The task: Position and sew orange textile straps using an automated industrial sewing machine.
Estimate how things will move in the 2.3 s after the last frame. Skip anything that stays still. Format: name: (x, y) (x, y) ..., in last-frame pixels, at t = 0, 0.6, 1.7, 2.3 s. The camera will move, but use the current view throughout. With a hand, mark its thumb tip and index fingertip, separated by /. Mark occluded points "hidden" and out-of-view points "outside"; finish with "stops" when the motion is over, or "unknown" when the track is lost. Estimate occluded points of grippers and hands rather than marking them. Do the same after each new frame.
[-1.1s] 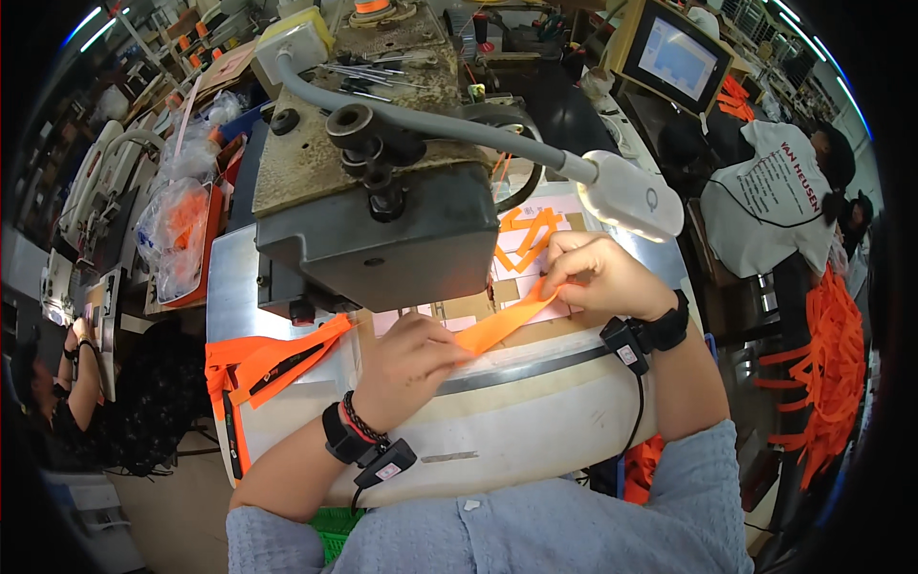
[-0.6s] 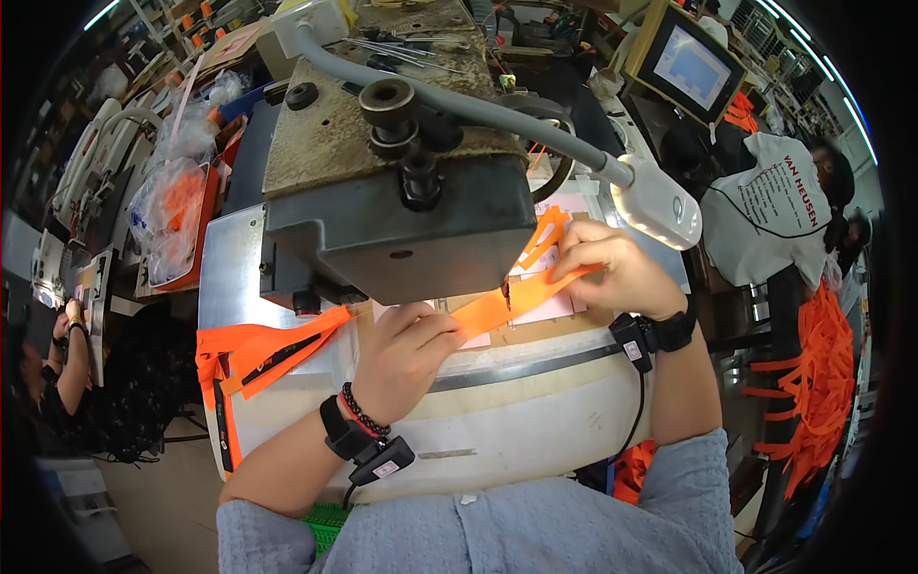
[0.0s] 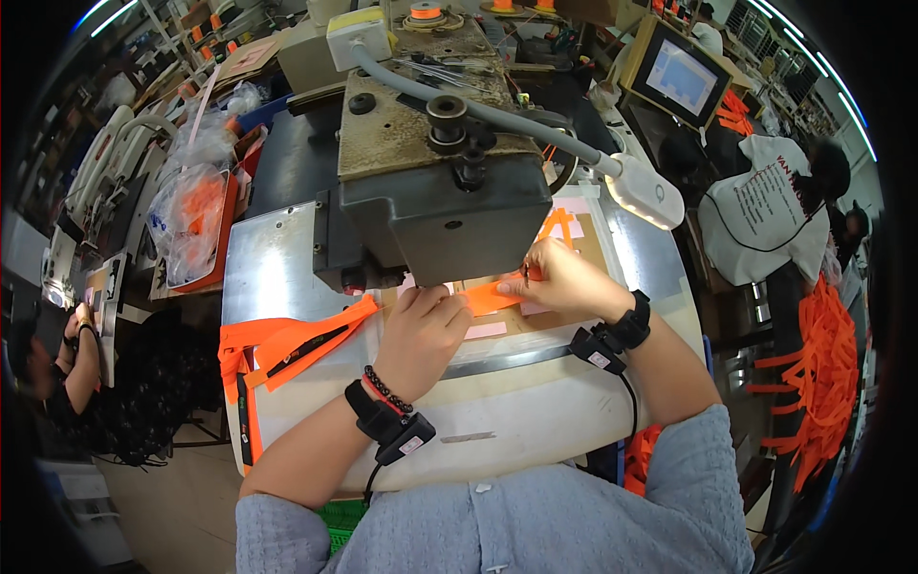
left hand: (455, 328)/(464, 313) (463, 342)/(470, 305) (483, 343)/(483, 300) (486, 344)/(472, 296)

